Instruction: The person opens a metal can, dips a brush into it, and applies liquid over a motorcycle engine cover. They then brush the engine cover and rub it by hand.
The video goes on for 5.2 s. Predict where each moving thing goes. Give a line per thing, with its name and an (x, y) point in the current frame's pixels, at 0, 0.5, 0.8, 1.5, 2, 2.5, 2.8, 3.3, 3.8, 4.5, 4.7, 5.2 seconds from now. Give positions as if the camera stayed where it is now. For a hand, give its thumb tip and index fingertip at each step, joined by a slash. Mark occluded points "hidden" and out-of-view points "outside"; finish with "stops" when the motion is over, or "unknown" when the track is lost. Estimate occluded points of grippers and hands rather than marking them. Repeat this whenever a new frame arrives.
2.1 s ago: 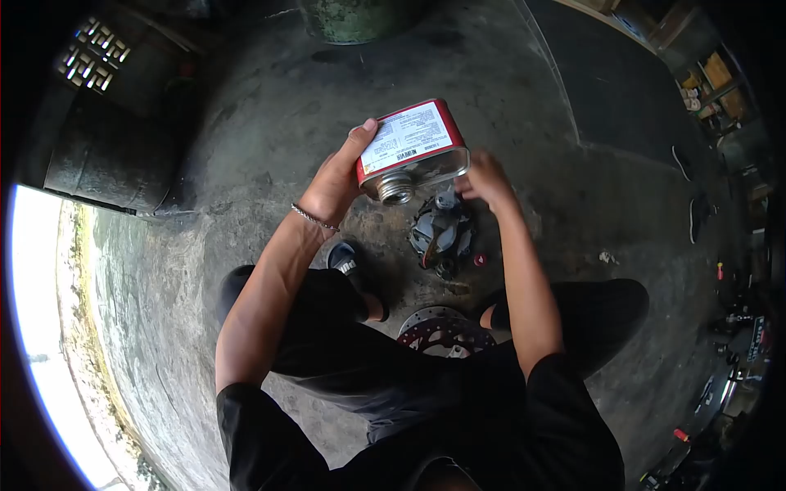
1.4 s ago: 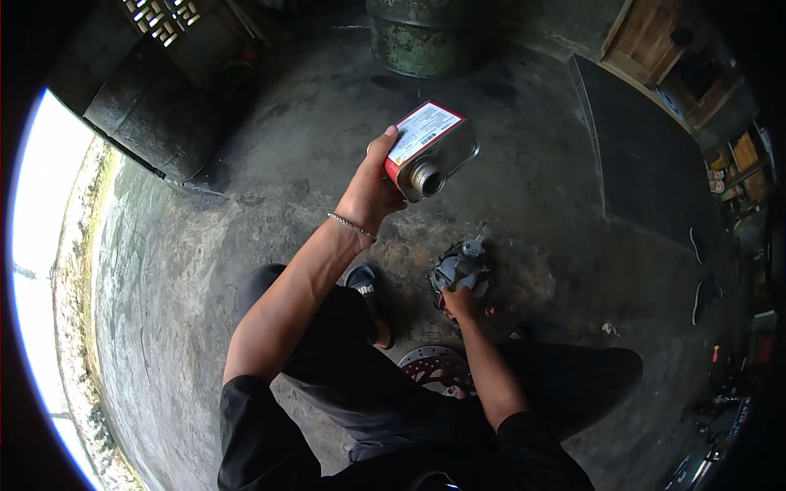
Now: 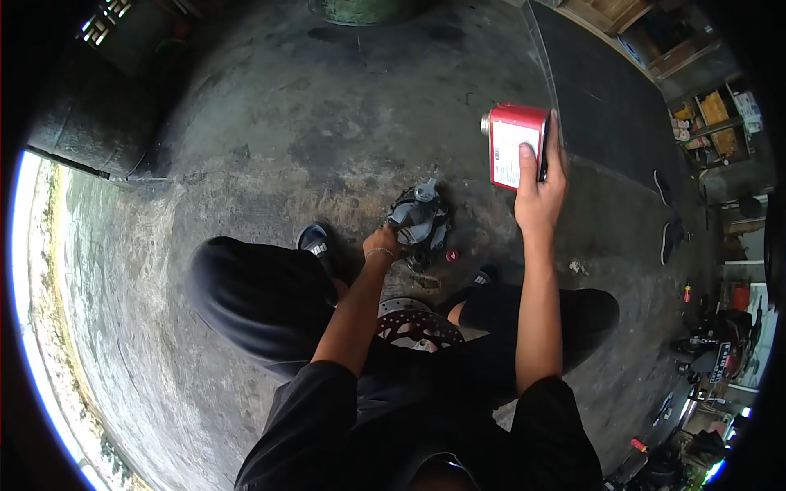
red metal can with white label: (517, 147) (446, 206) (450, 204) (454, 237) (465, 240) (448, 236) (457, 206) (422, 211) (429, 203) (433, 209) (434, 212) (427, 208)
dark paintbrush: (398, 216) (369, 203) (378, 216) (376, 222) (375, 222) (377, 223) (374, 222) hidden hidden hidden hidden hidden
left hand: (394, 238)/(386, 236) (356, 216)/(353, 214) (362, 227)/(359, 226) (361, 220)/(358, 221) (357, 225)/(354, 225) (360, 229)/(357, 227) (359, 225)/(356, 226) (362, 227)/(358, 228) (370, 230)/(365, 231) (367, 225)/(363, 227) (373, 220)/(367, 222) (376, 223)/(369, 223)
right hand: (522, 153)/(545, 124) (450, 210)/(466, 191) (446, 210)/(460, 192) (451, 224)/(471, 218) (475, 234)/(484, 231) (468, 229)/(449, 233) (448, 207)/(454, 203) (423, 207)/(434, 189) (433, 208)/(444, 185) (437, 206)/(449, 184) (434, 213)/(445, 193) (430, 208)/(443, 187)

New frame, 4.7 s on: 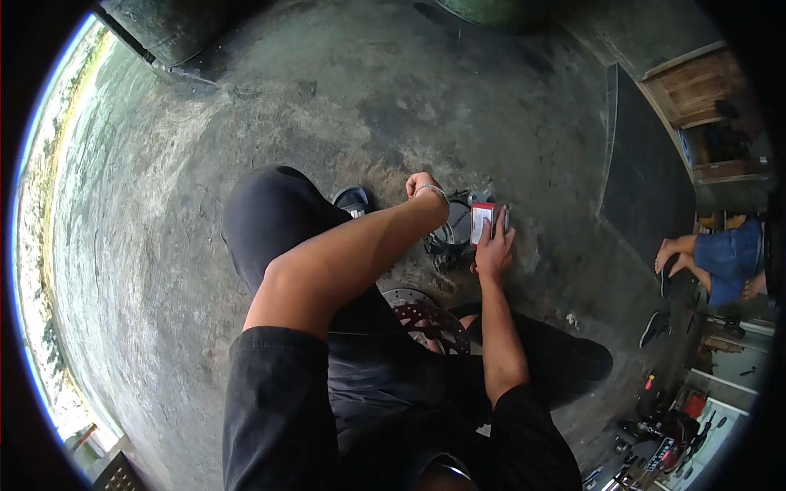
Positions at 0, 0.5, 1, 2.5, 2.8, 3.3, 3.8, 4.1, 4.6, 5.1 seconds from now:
red metal can with white label: (486, 223) (486, 218) (484, 225) (502, 216) (499, 219) (491, 223) (486, 230) (510, 237) (470, 233) (497, 225)
dark paintbrush: hidden hidden hidden hidden hidden hidden hidden (444, 211) (433, 202) (481, 188)
left hand: (425, 207)/(418, 207) (429, 211)/(421, 209) (425, 214)/(419, 211) (426, 211)/(422, 210) (430, 208)/(422, 208) (435, 215)/(426, 213) (426, 221)/(421, 218) (425, 208)/(420, 205) (410, 206)/(402, 199) (458, 196)/(447, 188)
right hand: (487, 224)/(503, 210) (490, 219)/(509, 204) (482, 227)/(501, 211) (498, 222)/(525, 210) (499, 224)/(524, 213) (498, 233)/(520, 220) (486, 236)/(505, 225) (533, 240)/(510, 237) (487, 238)/(470, 238) (514, 233)/(498, 229)

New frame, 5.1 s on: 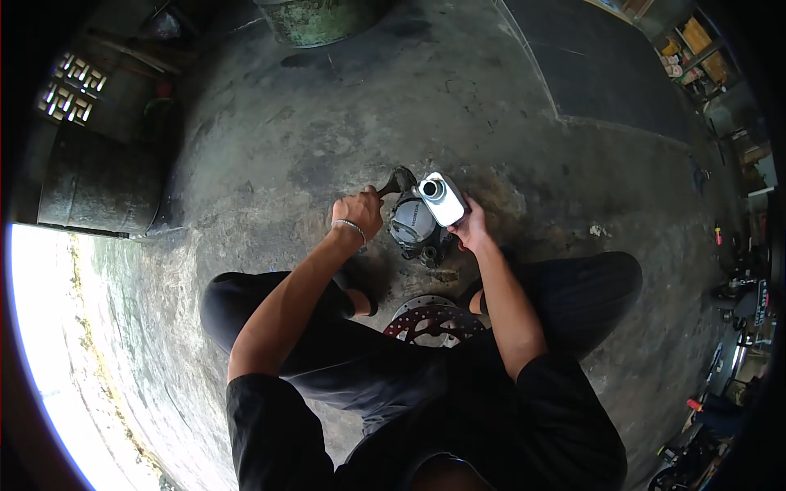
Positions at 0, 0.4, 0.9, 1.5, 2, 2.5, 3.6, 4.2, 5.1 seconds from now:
red metal can with white label: (442, 200) (440, 194) (433, 194) (480, 220) (486, 237) (495, 220) stops
dark paintbrush: (393, 184) (402, 181) (393, 192) (379, 211) (390, 213) (411, 184) (474, 190) (483, 183) (417, 204)
left hand: (377, 205)/(366, 204) (390, 206)/(378, 204) (384, 222)/(377, 219) (365, 230)/(357, 232) (373, 231)/(364, 232) (401, 216)/(396, 213) (387, 274)/(375, 256) (388, 277)/(375, 259) (389, 298)/(377, 280)
right hand: (465, 196)/(449, 201) (465, 192)/(448, 198) (456, 191)/(440, 198) (500, 214)/(488, 222) (518, 229)/(509, 241) (441, 192)/(431, 212) (484, 202)/(485, 196) (495, 187)/(494, 193) (430, 215)/(430, 210)

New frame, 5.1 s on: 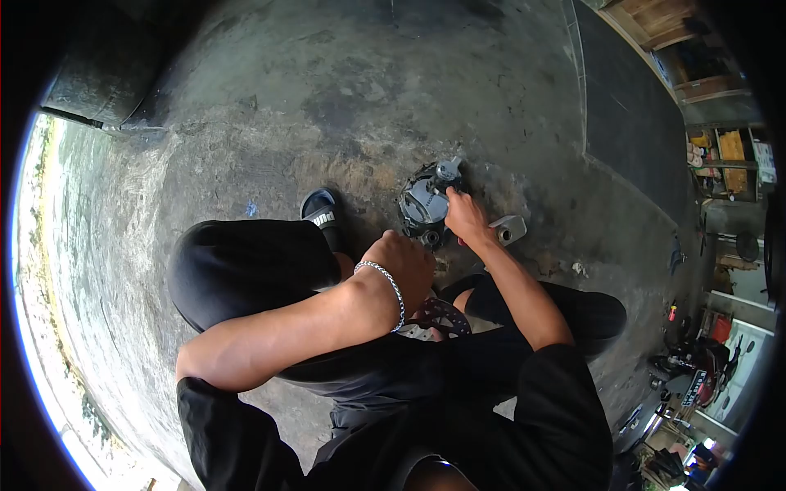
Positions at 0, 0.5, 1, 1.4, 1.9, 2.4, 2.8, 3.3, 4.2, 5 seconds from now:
dark paintbrush: (441, 185) (456, 189) (459, 190) (466, 180) (463, 180) (473, 187) (459, 191) (461, 188) (457, 192) (458, 196)
left hand: (418, 291)/(408, 266) (426, 300)/(414, 280) (420, 293)/(412, 266) (425, 287)/(414, 266) (432, 294)/(421, 272) (416, 300)/(410, 283) (415, 293)/(412, 279) (427, 299)/(415, 271) stops
right hand: (451, 202)/(452, 197) (463, 210)/(464, 205) (465, 215)/(465, 207) (466, 205)/(467, 199) (466, 197)/(468, 196) (478, 193)/(482, 195) (463, 209)/(466, 209) stops

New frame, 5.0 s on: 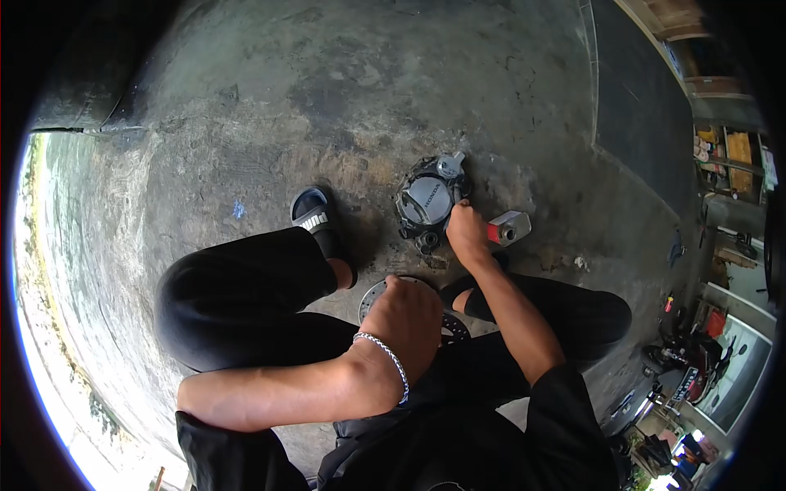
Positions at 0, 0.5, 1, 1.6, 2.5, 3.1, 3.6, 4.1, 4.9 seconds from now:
dark paintbrush: (461, 195) (479, 177) (460, 197) (449, 215) (435, 180) (456, 220) (457, 220) (455, 224) (463, 213)
right hand: (463, 208)/(466, 206) (482, 185)/(485, 191) (469, 216)/(471, 217) (457, 227)/(462, 227) (430, 200)/(430, 195) (456, 237)/(457, 236) (463, 221)/(464, 223) (454, 235)/(455, 234) (463, 237)/(463, 227)

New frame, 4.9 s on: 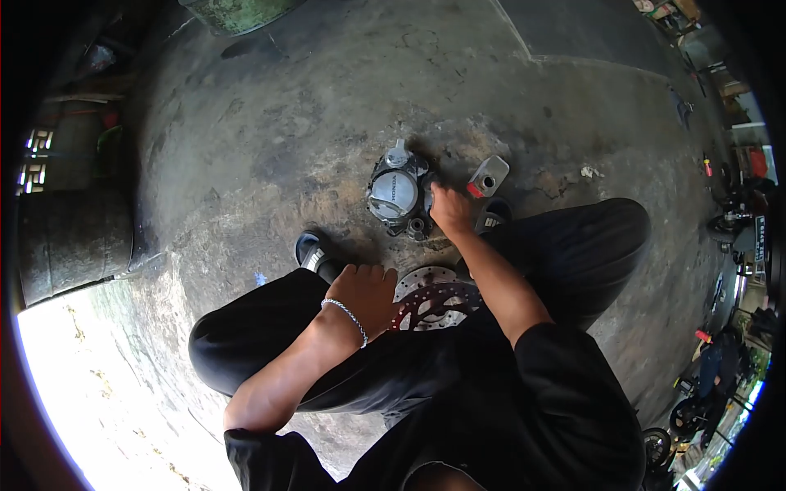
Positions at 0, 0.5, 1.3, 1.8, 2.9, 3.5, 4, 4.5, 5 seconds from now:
dark paintbrush: (430, 188) (433, 206) (431, 195) (434, 194) (428, 196) (423, 198) (422, 199) (443, 198) (432, 201)
left hand: (397, 301)/(388, 273) (396, 306)/(385, 281) (398, 306)/(385, 292) (396, 301)/(382, 286) (395, 303)/(380, 285) (394, 302)/(379, 290) (391, 304)/(379, 296) (390, 307)/(380, 298) (394, 302)/(382, 286)
right hand: (441, 208)/(438, 200) (439, 215)/(436, 208) (443, 194)/(447, 191) (450, 196)/(453, 194) (443, 199)/(442, 191) (432, 197)/(434, 195) (436, 202)/(436, 200) (454, 200)/(461, 203) (441, 202)/(447, 209)

